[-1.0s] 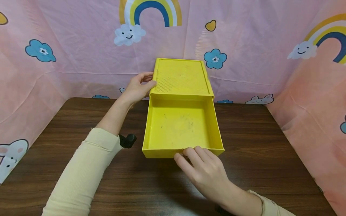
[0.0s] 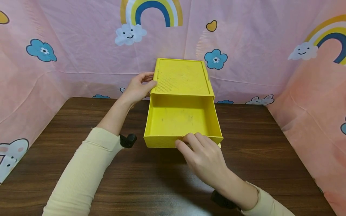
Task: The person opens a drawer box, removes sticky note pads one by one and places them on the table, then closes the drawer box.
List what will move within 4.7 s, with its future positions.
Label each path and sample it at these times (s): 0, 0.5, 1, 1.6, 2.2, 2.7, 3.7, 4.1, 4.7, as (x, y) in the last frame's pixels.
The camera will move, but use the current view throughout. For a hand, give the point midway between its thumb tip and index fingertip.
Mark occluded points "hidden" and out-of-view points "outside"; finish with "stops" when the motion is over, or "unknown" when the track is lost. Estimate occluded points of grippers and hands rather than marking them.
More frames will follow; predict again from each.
yellow plastic drawer with white handle: (183, 122) (182, 119) (182, 116) (181, 112) (181, 110) (180, 108) (180, 103) stops
right hand: (175, 141) (174, 136) (172, 130) (173, 122) (175, 116) (175, 110) (173, 102) stops

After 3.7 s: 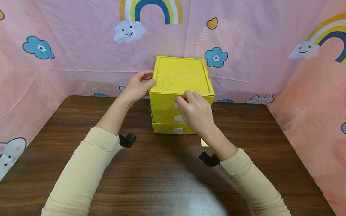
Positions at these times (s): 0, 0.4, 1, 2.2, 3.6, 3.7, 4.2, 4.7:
right hand: (173, 101) (174, 100) (173, 100) (179, 109) (175, 119) stops

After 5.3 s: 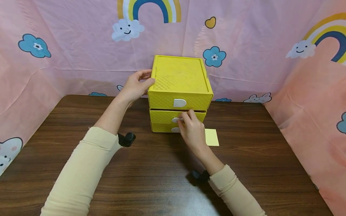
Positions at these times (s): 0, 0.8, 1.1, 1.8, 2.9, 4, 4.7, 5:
yellow plastic drawer with white handle: (177, 117) (177, 119) (177, 119) (178, 122) (178, 125) (178, 129) (178, 132) (178, 133)
right hand: (173, 119) (173, 122) (173, 123) (174, 127) (175, 135) (176, 144) (177, 149) (176, 151)

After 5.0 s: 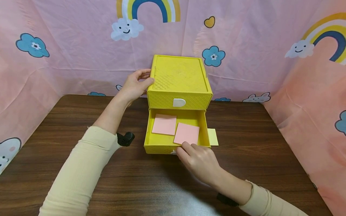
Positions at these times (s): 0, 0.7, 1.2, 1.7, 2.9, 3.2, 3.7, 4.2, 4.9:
yellow plastic drawer with white handle: (177, 133) (177, 136) (177, 138) stops
right hand: (176, 151) (175, 160) (176, 163) (175, 168) (173, 171) (175, 170) (176, 170) (174, 168) (169, 162)

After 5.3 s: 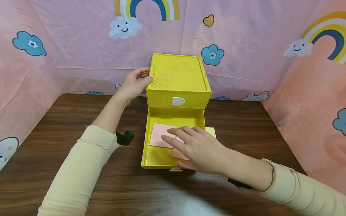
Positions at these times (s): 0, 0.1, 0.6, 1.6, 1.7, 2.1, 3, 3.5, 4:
pink sticky note pad: (162, 136) (162, 136) (162, 136) (162, 136) (162, 136) (162, 135) (163, 133) (164, 132) (168, 132)
right hand: (164, 151) (164, 149) (161, 139) (158, 134) (158, 135) (157, 137) (159, 133) (162, 131) (166, 131)

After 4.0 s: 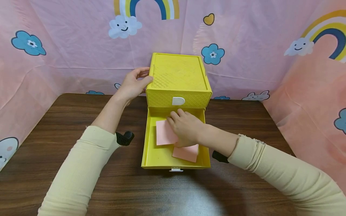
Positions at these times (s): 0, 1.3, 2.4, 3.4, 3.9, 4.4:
pink sticky note pad: (168, 132) (184, 131) (212, 124) (223, 124) (225, 127) (226, 131)
right hand: (166, 131) (183, 130) (207, 125) (219, 124) (220, 127) (222, 130)

